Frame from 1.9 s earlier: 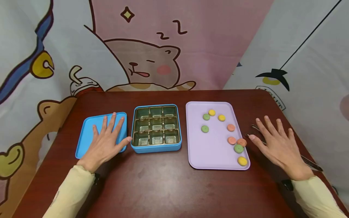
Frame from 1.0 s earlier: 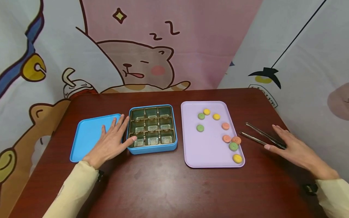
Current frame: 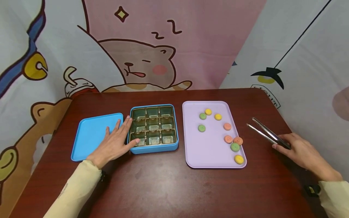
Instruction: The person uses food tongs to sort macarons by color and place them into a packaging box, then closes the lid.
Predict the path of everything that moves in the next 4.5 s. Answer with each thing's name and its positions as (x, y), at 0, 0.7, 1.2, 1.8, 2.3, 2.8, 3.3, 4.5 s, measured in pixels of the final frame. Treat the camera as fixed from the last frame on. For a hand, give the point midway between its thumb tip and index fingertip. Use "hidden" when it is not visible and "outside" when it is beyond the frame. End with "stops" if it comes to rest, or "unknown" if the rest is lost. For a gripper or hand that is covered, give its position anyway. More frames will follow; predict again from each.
metal food tongs: (270, 134) (268, 139) (249, 136) (226, 132) (221, 131) (218, 131) (219, 132) (187, 134)
green macaron: (202, 128) (202, 128) (202, 128) (202, 128) (202, 128) (201, 128) (202, 129) (169, 131)
right hand: (281, 142) (277, 144) (262, 143) (243, 138) (238, 138) (236, 139) (237, 139) (209, 137)

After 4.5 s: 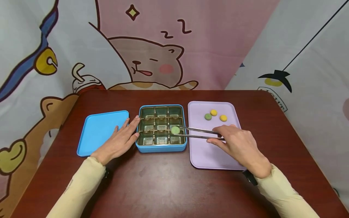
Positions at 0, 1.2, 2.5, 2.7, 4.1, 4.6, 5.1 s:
metal food tongs: (200, 133) (169, 137) (189, 132) (201, 131) (230, 121) stops
green macaron: (175, 130) (146, 138) (149, 143) stops
right hand: (215, 138) (186, 140) (206, 136) (218, 137) (246, 128) stops

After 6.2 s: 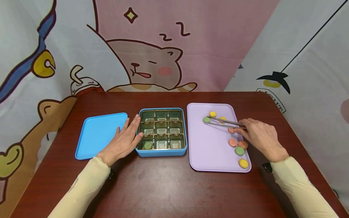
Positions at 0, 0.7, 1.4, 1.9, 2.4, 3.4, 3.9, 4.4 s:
metal food tongs: (227, 123) (226, 124) (219, 124) (210, 124) (197, 123) (174, 125) (170, 125) (167, 125)
green macaron: (207, 120) (205, 120) (196, 120) (186, 120) (173, 121) (152, 126) (150, 127) (147, 128)
right hand: (243, 129) (242, 132) (236, 132) (226, 129) (214, 129) (190, 128) (185, 127) (183, 128)

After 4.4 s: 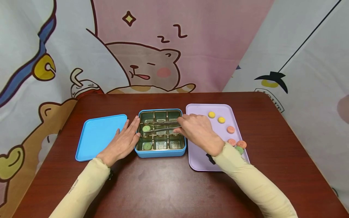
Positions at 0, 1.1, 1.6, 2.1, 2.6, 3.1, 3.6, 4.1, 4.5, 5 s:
metal food tongs: (166, 126) (187, 122) (208, 121) (228, 124) (248, 132) (258, 137) (257, 136) (271, 152) (270, 154) (262, 152)
right hand: (182, 128) (204, 128) (224, 128) (244, 132) (264, 139) (275, 145) (274, 144) (287, 158) (286, 159) (276, 156)

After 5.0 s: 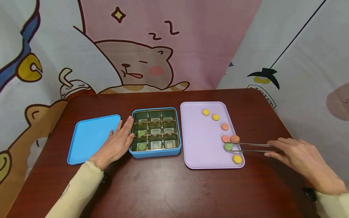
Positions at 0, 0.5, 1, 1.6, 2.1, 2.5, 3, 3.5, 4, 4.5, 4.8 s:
metal food tongs: (256, 148) (236, 143) (237, 144) (234, 140) (222, 135) (210, 131) (198, 127) (189, 123) (178, 122) (170, 118) (164, 117)
green macaron: (228, 147) (211, 143) (211, 143) (208, 140) (195, 136) (184, 133) (173, 129) (164, 126) (155, 124) (148, 120) (144, 119)
right hand: (270, 151) (252, 146) (253, 147) (249, 144) (237, 138) (225, 133) (214, 128) (205, 125) (194, 123) (185, 120) (180, 117)

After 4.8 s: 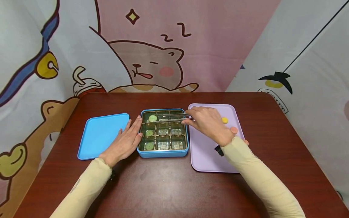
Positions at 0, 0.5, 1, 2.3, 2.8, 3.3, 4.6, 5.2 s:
metal food tongs: (173, 117) (169, 115) (167, 114) (197, 115) (218, 119) (233, 119) stops
right hand: (188, 119) (184, 117) (181, 117) (214, 121) (235, 125) (249, 127) stops

